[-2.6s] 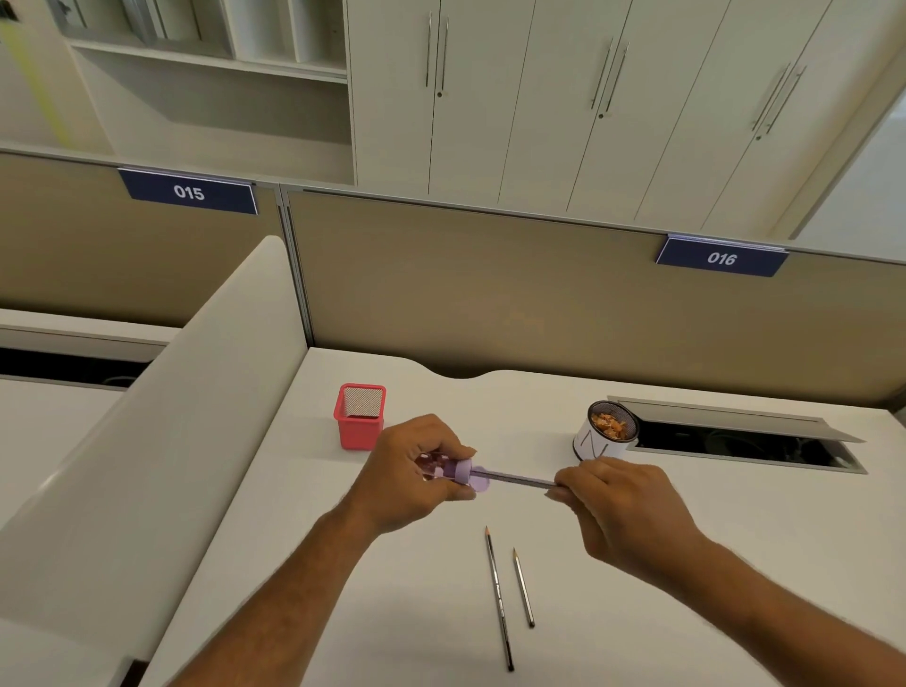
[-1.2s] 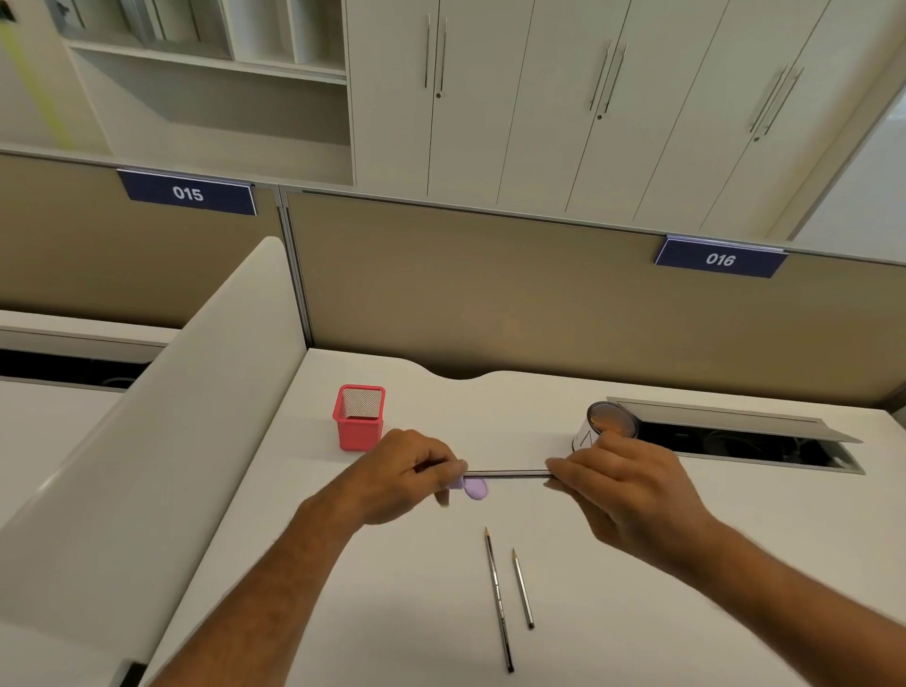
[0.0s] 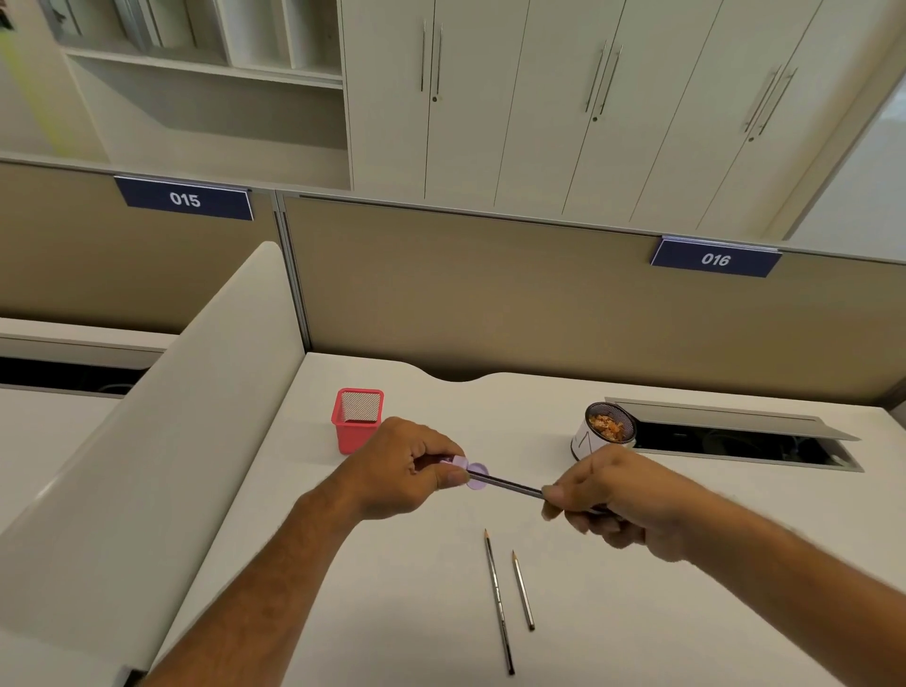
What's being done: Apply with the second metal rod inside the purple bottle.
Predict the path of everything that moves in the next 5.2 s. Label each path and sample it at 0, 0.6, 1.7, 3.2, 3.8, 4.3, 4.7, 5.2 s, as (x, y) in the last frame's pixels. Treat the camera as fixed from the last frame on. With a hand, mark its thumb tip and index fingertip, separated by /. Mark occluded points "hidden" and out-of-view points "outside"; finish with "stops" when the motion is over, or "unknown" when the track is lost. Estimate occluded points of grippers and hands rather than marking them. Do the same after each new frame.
purple bottle-shaped sharpener body: (439, 465) (444, 454) (458, 459) (469, 461) (471, 462) (470, 458) (462, 451) (462, 450)
lilac flip-top sharpener cap: (463, 467) (467, 458) (482, 460) (495, 462) (498, 461) (492, 462) (486, 453) (486, 453)
long black and silver pencil: (539, 493) (549, 474) (570, 482) (589, 477) (589, 485) (584, 477) (571, 480) (572, 483)
left hand: (469, 465)/(472, 469) (471, 457)/(470, 467) (491, 471)/(494, 459) (506, 468)/(503, 464) (506, 471)/(504, 457) (501, 465)/(500, 470) (495, 466)/(491, 452) (495, 466)/(489, 448)
right hand: (545, 499)/(550, 520) (559, 475)/(559, 477) (579, 479)/(577, 491) (610, 491)/(604, 479) (597, 481)/(603, 504) (597, 492)/(599, 476) (577, 475)/(599, 503) (573, 496)/(582, 485)

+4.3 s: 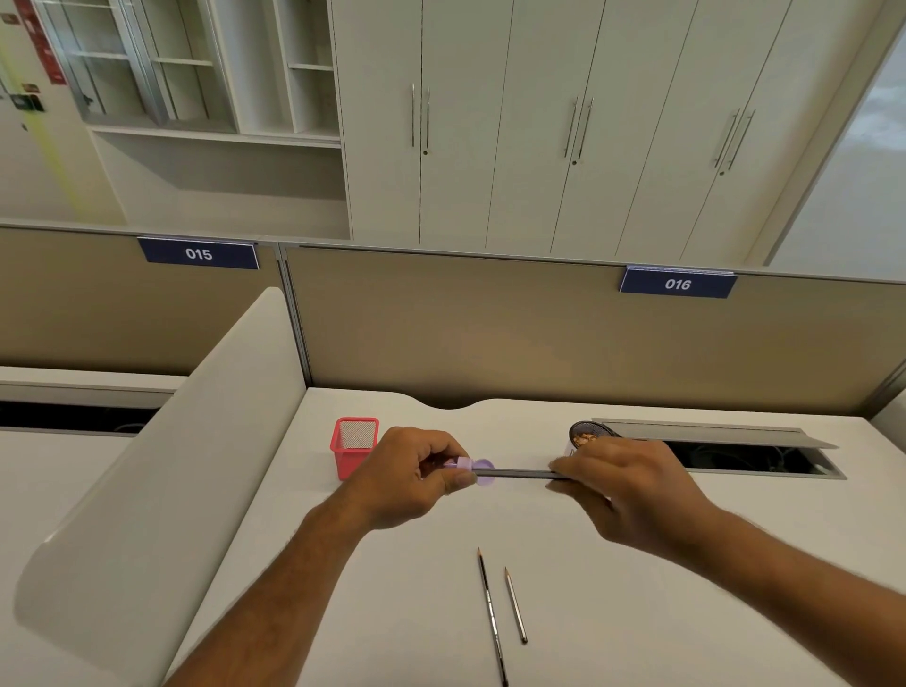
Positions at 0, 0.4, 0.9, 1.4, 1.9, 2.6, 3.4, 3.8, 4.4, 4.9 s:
long black and silver pencil: (545, 475) (535, 479) (537, 482) (538, 474) (538, 477) (539, 471) (543, 478) (545, 490) (565, 503) (556, 502)
left hand: (473, 468)/(473, 473) (468, 469)/(465, 458) (469, 470)/(463, 455) (471, 466)/(463, 462) (472, 472)/(465, 453) (479, 479)/(465, 453) (483, 483)/(471, 464) (489, 493)/(477, 468) (484, 471)/(465, 450) (485, 479)/(475, 451)
right hand: (556, 486)/(558, 473) (539, 473)/(561, 498) (539, 494)/(546, 484) (544, 471)/(557, 485) (535, 489)/(541, 478) (542, 468)/(557, 487) (547, 483)/(560, 489) (548, 485)/(556, 512) (560, 497)/(552, 522) (550, 512)/(558, 515)

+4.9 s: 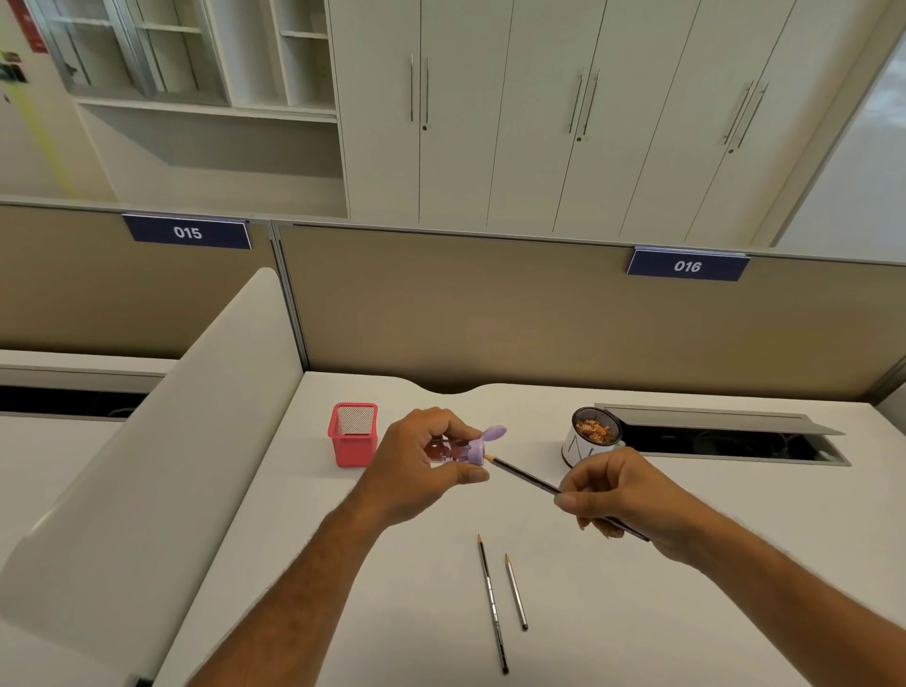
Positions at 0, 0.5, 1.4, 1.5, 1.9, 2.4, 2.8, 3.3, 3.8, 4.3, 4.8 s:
purple bottle-shaped sharpener body: (452, 450) (446, 462) (439, 464) (438, 463) (441, 463) (443, 463) (446, 467) (451, 467) (440, 455) (439, 450) (450, 462)
lilac flip-top sharpener cap: (476, 452) (470, 464) (460, 468) (459, 465) (463, 465) (466, 464) (468, 468) (475, 470) (465, 455) (464, 449) (474, 465)
long black and silver pencil: (562, 494) (549, 480) (538, 491) (538, 487) (538, 483) (543, 485) (540, 483) (543, 491) (563, 505) (559, 508) (551, 502)
left hand: (488, 470)/(478, 442) (481, 477)/(473, 461) (471, 485)/(464, 459) (466, 482)/(460, 462) (473, 482)/(466, 462) (475, 484)/(467, 457) (477, 490)/(469, 465) (484, 484)/(480, 459) (476, 470)/(468, 441) (475, 466)/(464, 437) (481, 479)/(477, 449)
right hand: (556, 505)/(564, 508) (558, 488)/(558, 477) (529, 499)/(542, 505) (533, 492)/(543, 489) (543, 486)/(554, 496) (533, 496)/(544, 481) (538, 486)/(555, 496) (540, 483)/(558, 520) (555, 488)/(551, 530) (551, 513)/(557, 529) (543, 514)/(555, 515)

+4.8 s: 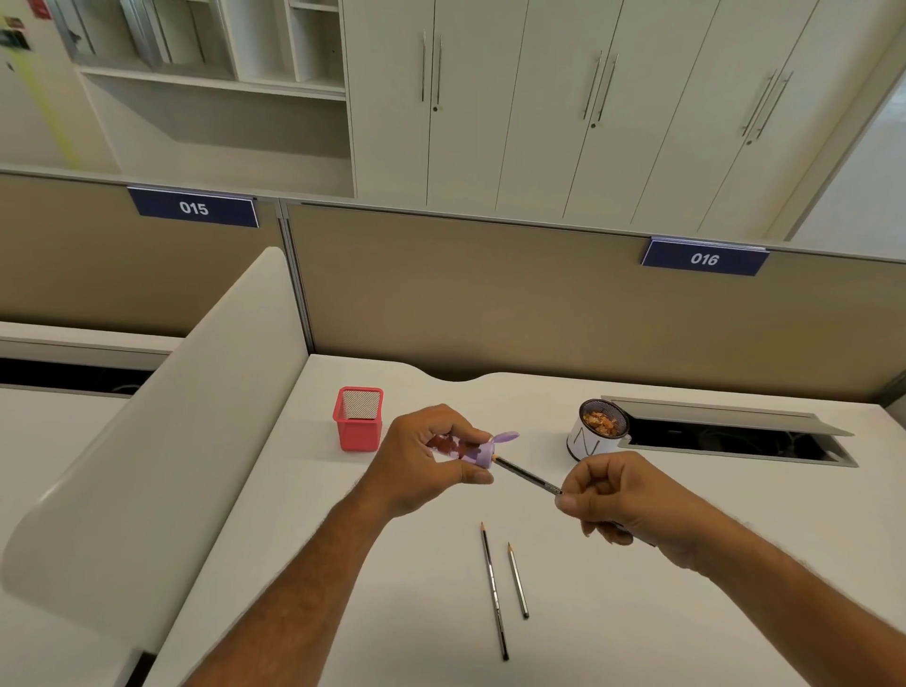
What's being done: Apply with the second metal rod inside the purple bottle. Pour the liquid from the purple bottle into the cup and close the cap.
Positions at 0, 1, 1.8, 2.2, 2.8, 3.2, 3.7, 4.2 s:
purple bottle-shaped sharpener body: (460, 450) (453, 451) (458, 456) (447, 441) (446, 429) (432, 437) (432, 469) (439, 473)
lilac flip-top sharpener cap: (484, 455) (477, 454) (481, 459) (472, 445) (471, 426) (452, 427) (445, 461) (452, 466)
long black and silver pencil: (562, 494) (548, 486) (550, 491) (566, 504) (560, 509) (532, 536) (511, 580) (501, 588)
left hand: (491, 469)/(488, 438) (479, 467)/(475, 445) (486, 471)/(489, 448) (479, 453)/(475, 430) (475, 439)/(467, 414) (456, 430)/(453, 422) (448, 467)/(442, 458) (455, 474)/(448, 462)
right hand: (554, 507)/(566, 508) (546, 483)/(549, 502) (548, 498)/(553, 510) (559, 493)/(553, 530) (553, 525)/(547, 528) (518, 546)/(525, 545) (495, 586)/(510, 586) (487, 590)/(508, 587)

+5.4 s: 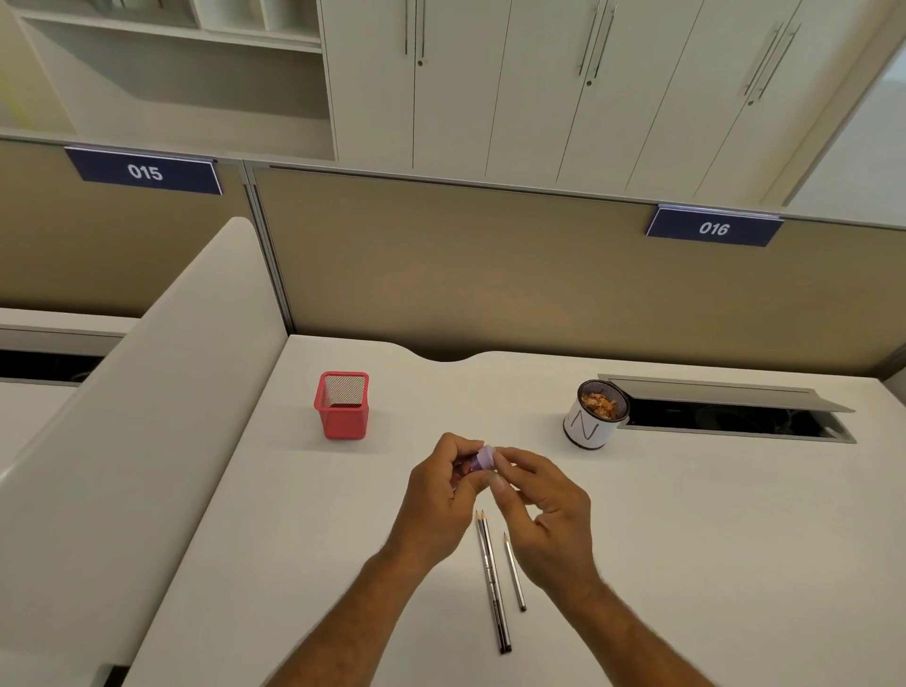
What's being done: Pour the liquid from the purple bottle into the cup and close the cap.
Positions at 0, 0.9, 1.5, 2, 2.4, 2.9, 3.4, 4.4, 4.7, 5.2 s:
purple bottle-shaped sharpener body: (467, 465) (596, 389) (605, 381) (595, 386) (599, 379) (595, 374) (585, 376) (593, 371) (587, 365) (565, 367)
lilac flip-top sharpener cap: (486, 458) (611, 388) (619, 379) (624, 387) (625, 392) (624, 388) (636, 383) (629, 384) (624, 373) (607, 369)
left hand: (491, 465)/(485, 448) (611, 389)/(618, 374) (607, 385)/(613, 365) (593, 388)/(600, 364) (606, 391)/(607, 346) (606, 390)/(605, 357) (601, 389)/(597, 371) (604, 379)/(598, 361) (602, 368)/(589, 356) (574, 364)/(565, 356)
right hand: (498, 479)/(491, 451) (604, 393)/(605, 375) (614, 382)/(614, 367) (618, 393)/(617, 378) (620, 392)/(619, 380) (619, 392)/(621, 376) (631, 395)/(639, 375) (625, 392)/(632, 375) (618, 387)/(626, 363) (604, 385)/(609, 357)

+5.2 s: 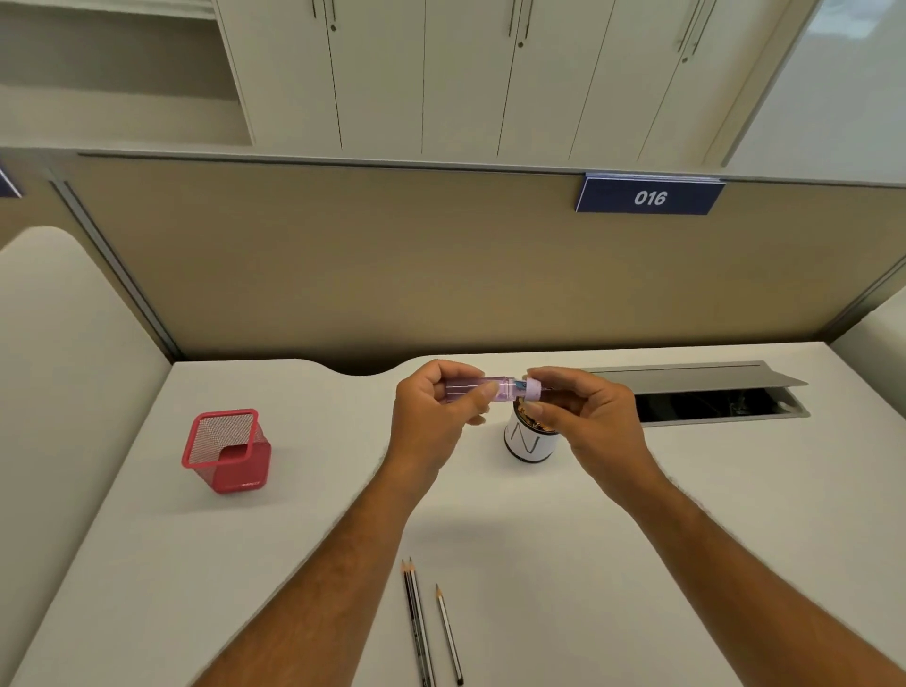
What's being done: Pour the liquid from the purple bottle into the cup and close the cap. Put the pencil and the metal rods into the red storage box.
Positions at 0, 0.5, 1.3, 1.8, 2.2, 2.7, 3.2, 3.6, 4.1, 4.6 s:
purple bottle-shaped sharpener body: (480, 390) (447, 408) (432, 433) (428, 440) (415, 453) (449, 558) (484, 598) (480, 598) (467, 596) (467, 596)
lilac flip-top sharpener cap: (531, 388) (494, 405) (489, 425) (485, 433) (469, 448) (468, 590) (503, 626) (504, 625) (499, 622) (494, 619)
long black and silver pencil: (423, 633) (423, 633) (423, 633) (423, 633) (423, 633) (423, 633) (423, 633) (423, 633) (430, 645) (427, 665)
left hand: (490, 385)/(479, 375) (464, 401)/(454, 392) (465, 440)/(448, 411) (461, 444)/(440, 416) (446, 454)/(429, 428) (401, 554)/(377, 514) (324, 668)/(284, 616) (328, 664)/(287, 616) (395, 597)/(375, 625) (415, 613)/(400, 635)
right hand: (529, 408)/(532, 373) (496, 424)/(490, 383) (493, 432)/(484, 389) (483, 451)/(479, 399) (469, 466)/(461, 422) (445, 587)/(467, 595) (481, 617)/(510, 629) (475, 621)/(515, 603) (408, 639)/(428, 640) (404, 640)/(422, 660)

